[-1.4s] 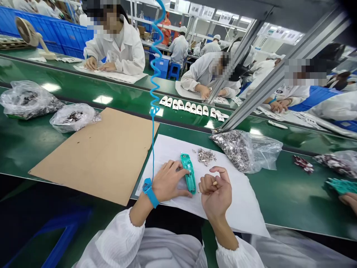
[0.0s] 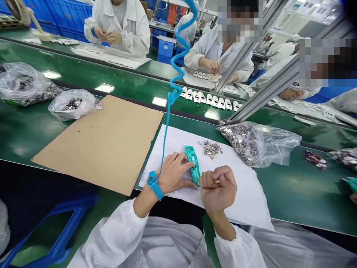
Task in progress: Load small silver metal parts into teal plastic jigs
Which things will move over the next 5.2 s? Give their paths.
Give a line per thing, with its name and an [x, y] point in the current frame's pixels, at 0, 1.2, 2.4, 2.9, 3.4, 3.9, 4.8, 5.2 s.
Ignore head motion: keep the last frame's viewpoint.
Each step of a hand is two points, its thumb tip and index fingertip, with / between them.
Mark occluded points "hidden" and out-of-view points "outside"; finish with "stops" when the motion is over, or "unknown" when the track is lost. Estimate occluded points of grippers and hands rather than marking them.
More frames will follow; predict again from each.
teal plastic jig: [193, 165] [193, 166] [286, 194] hidden hidden hidden hidden hidden
teal plastic jig: hidden hidden [86, 126] [90, 130] [89, 131] [177, 159] [199, 167] [199, 166]
left hand: [199, 190]/[194, 168] [201, 192]/[194, 167] [178, 158]/[190, 156] [103, 144]/[97, 130] [86, 140]/[84, 134] [172, 167]/[169, 143] [193, 193]/[193, 164] [198, 195]/[193, 167]
right hand: [218, 174]/[216, 181] [210, 173]/[206, 174] [304, 219]/[302, 221] unknown

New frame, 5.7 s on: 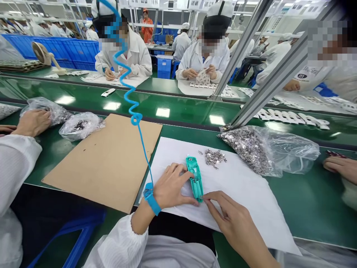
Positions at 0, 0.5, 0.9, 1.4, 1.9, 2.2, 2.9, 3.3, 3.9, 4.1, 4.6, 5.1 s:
teal plastic jig: [195, 179] [194, 178] [194, 178] [193, 177] [192, 177] [192, 177] [192, 178] [192, 181] [192, 183] [192, 182] [193, 187] [193, 188]
thin wooden stick: hidden hidden hidden hidden hidden hidden [227, 184] [205, 177] [201, 181] [198, 179] [206, 182] [197, 185]
left hand: [201, 208]/[195, 178] [201, 209]/[195, 178] [202, 209]/[194, 178] [202, 209]/[194, 178] [200, 208]/[194, 178] [202, 209]/[195, 178] [202, 210]/[195, 180] [202, 210]/[196, 182] [201, 210]/[195, 183] [201, 211]/[196, 183] [196, 193]/[196, 187] [196, 193]/[196, 187]
right hand: [206, 201]/[201, 200] [204, 199]/[202, 203] [204, 200]/[201, 205] [204, 199]/[200, 203] [203, 198]/[201, 202] [204, 198]/[202, 202] [223, 169]/[216, 176] [216, 152]/[210, 154] [205, 158]/[206, 158] [203, 159]/[203, 159] [214, 158]/[214, 160] [203, 161]/[202, 164]

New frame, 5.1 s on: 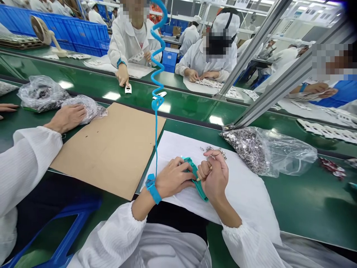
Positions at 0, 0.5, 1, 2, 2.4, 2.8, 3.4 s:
thin wooden stick: [200, 178] [216, 186] [238, 195] [217, 194] [215, 196] [217, 197] [208, 185]
left hand: [196, 186]/[196, 180] [195, 186]/[194, 180] [198, 201]/[199, 173] [203, 199]/[202, 175] [202, 198]/[202, 175] [201, 196]/[202, 176] [200, 196]/[202, 175]
right hand: [208, 156]/[206, 158] [202, 161]/[204, 168] [252, 177]/[242, 180] [223, 180]/[222, 180] [219, 185]/[220, 188] [223, 185]/[223, 187] [212, 182]/[205, 182]

